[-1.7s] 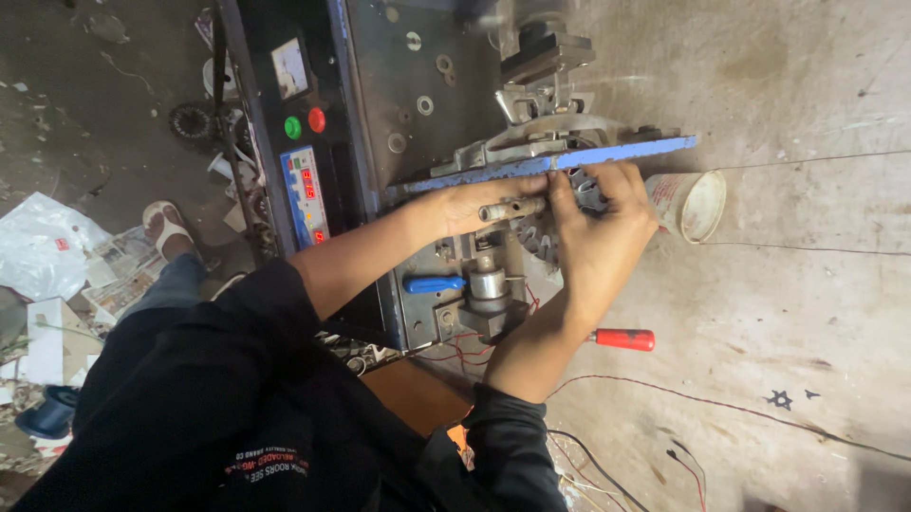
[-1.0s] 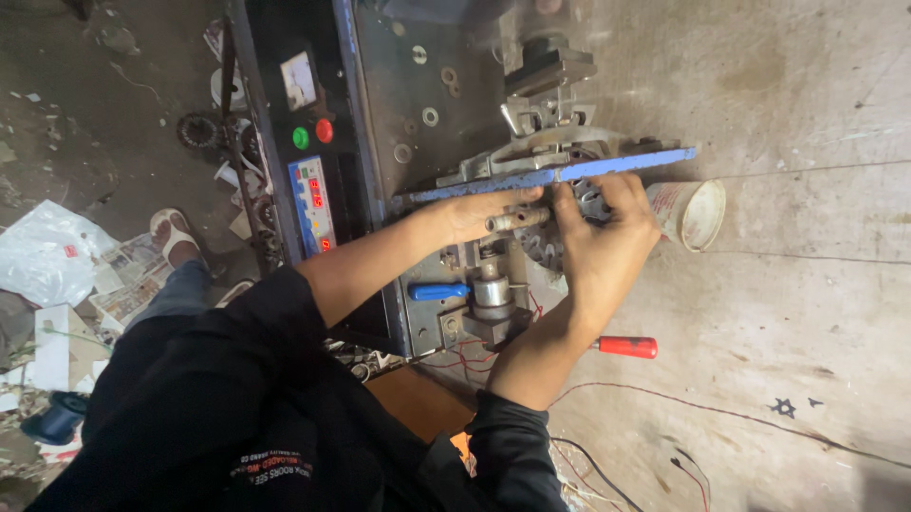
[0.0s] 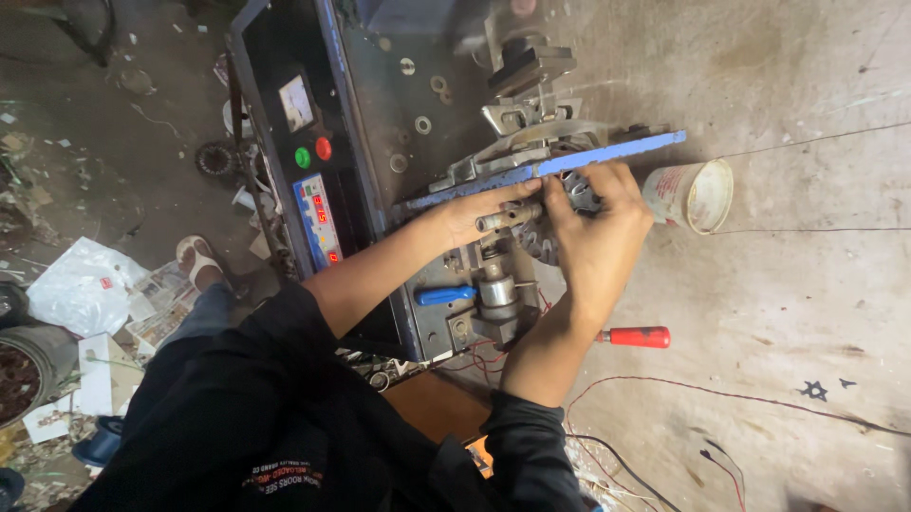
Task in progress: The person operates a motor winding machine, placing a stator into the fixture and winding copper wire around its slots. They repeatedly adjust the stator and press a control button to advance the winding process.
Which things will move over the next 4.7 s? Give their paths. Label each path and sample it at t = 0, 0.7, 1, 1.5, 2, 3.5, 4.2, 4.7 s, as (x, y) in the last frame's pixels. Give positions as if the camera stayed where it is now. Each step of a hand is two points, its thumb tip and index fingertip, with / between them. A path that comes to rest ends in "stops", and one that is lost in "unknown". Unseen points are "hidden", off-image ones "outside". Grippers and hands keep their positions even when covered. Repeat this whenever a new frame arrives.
left hand: (530, 188)/(541, 177) (527, 189)/(539, 177) (527, 190)/(538, 178) (523, 187)/(534, 180) (511, 182)/(527, 173) (526, 194)/(535, 178) stops

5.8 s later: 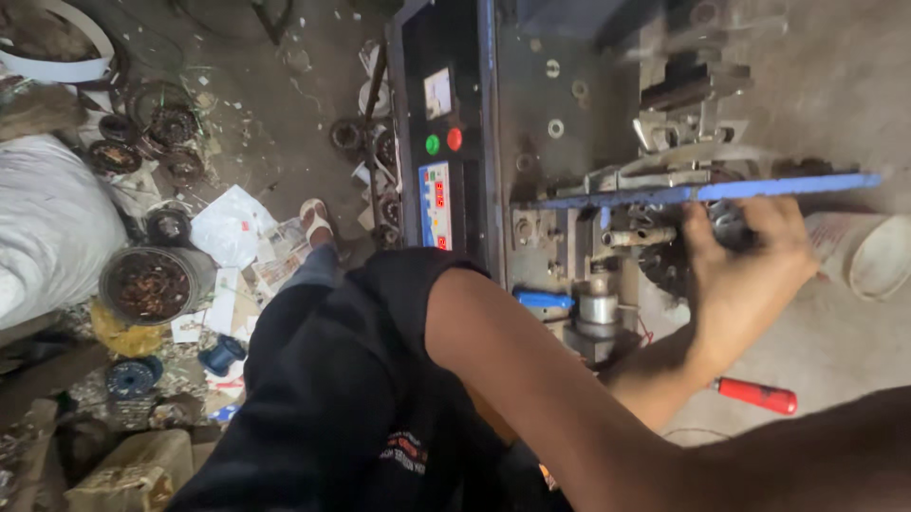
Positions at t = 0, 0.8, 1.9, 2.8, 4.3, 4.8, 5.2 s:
slotted metal stator with shaft: (686, 242) (708, 224) (705, 224) (729, 234) (713, 241) (698, 242) (707, 235)
left hand: outside (660, 188)/(677, 188) (670, 196)/(682, 198) outside unknown
right hand: (699, 212)/(734, 188) (733, 187)/(770, 167) (738, 190)/(768, 166) (739, 193)/(779, 171) (727, 215)/(751, 181) (711, 209)/(749, 188) (720, 206)/(752, 200)

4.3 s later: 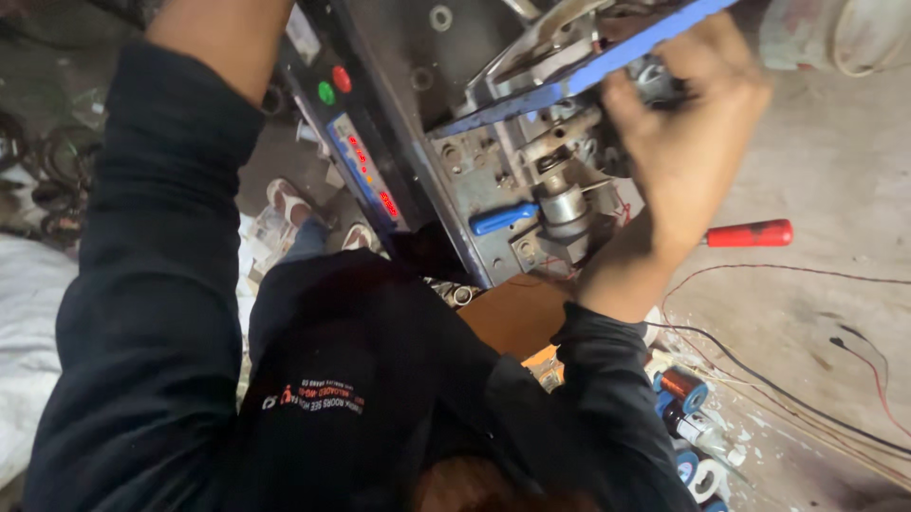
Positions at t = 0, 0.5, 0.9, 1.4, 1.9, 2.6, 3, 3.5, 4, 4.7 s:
slotted metal stator with shaft: (615, 117) (607, 121) (613, 109) (612, 117) (610, 116) (606, 126) (621, 177) (638, 132) (633, 101) (634, 88)
right hand: (623, 80)/(630, 31) (610, 78)/(637, 38) (618, 70)/(646, 51) (624, 72)/(648, 38) (613, 99)/(667, 68) (599, 111)/(616, 99) (623, 181)/(640, 170) (649, 108)/(669, 89) (636, 77)/(650, 59) (617, 59)/(627, 43)

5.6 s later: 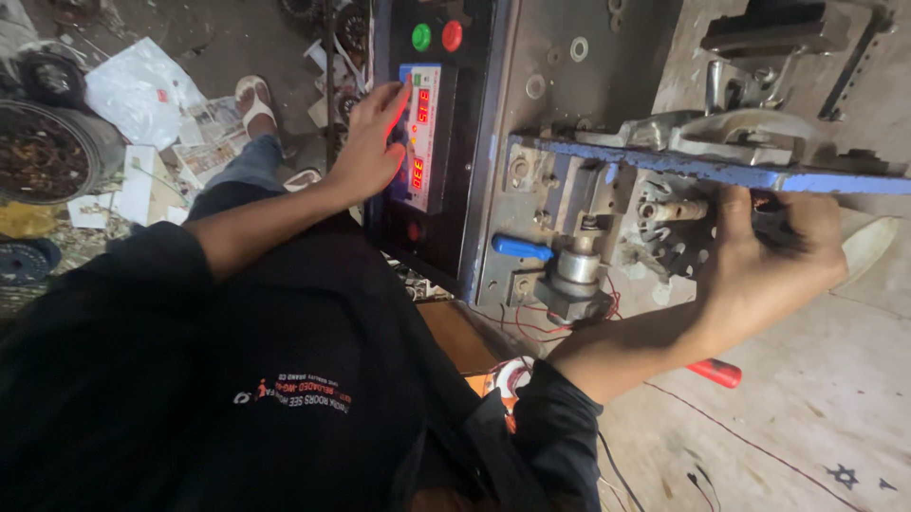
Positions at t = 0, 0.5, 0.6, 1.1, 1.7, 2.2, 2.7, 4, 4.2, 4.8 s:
slotted metal stator with shaft: (705, 216) (692, 219) (680, 225) (681, 236) (705, 221) (700, 218) (696, 220) (690, 217) (692, 222) (692, 215)
left hand: (391, 151)/(405, 89) (486, 177)/(498, 160) (577, 352)/(614, 309) (629, 418)/(666, 403) (641, 175)/(656, 176) (673, 178)/(686, 167) (667, 175)/(681, 165) (660, 183)/(672, 179) (652, 178)/(664, 166) (659, 175)/(669, 165)
right hand: (731, 191)/(764, 179) (715, 192)/(741, 181) (699, 187)/(725, 177) (705, 205)/(746, 203) (742, 191)/(785, 180) (746, 190)/(785, 172) (750, 189)/(787, 172) (750, 185)/(787, 172) (751, 194)/(793, 177) (752, 186)/(790, 171)

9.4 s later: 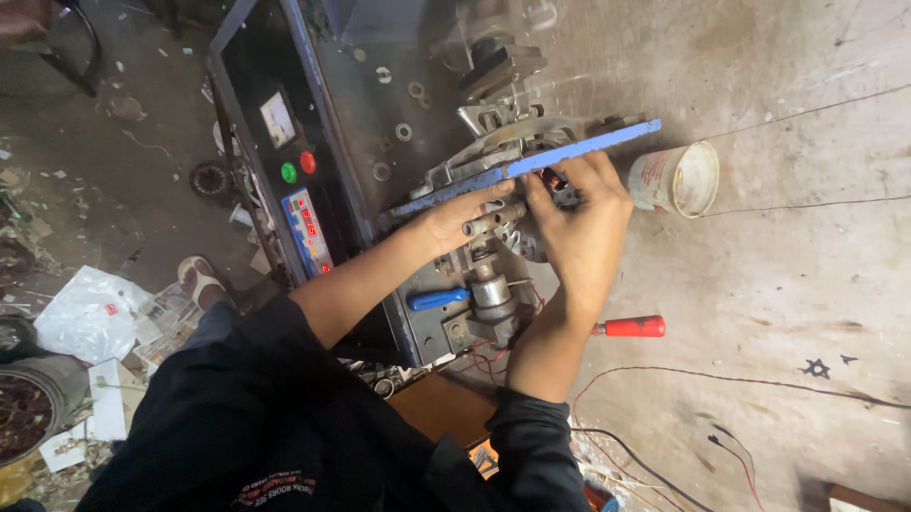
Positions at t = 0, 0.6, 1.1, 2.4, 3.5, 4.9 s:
left hand: (507, 189)/(518, 177) (513, 187)/(527, 178) (510, 182)/(526, 172) (505, 188)/(516, 176) (359, 131)/(366, 131) (404, 24)/outside
right hand: (533, 176)/(546, 155) (527, 176)/(543, 155) (515, 179)/(532, 151) (530, 176)/(543, 153) (534, 181)/(541, 152) (527, 186)/(541, 158)

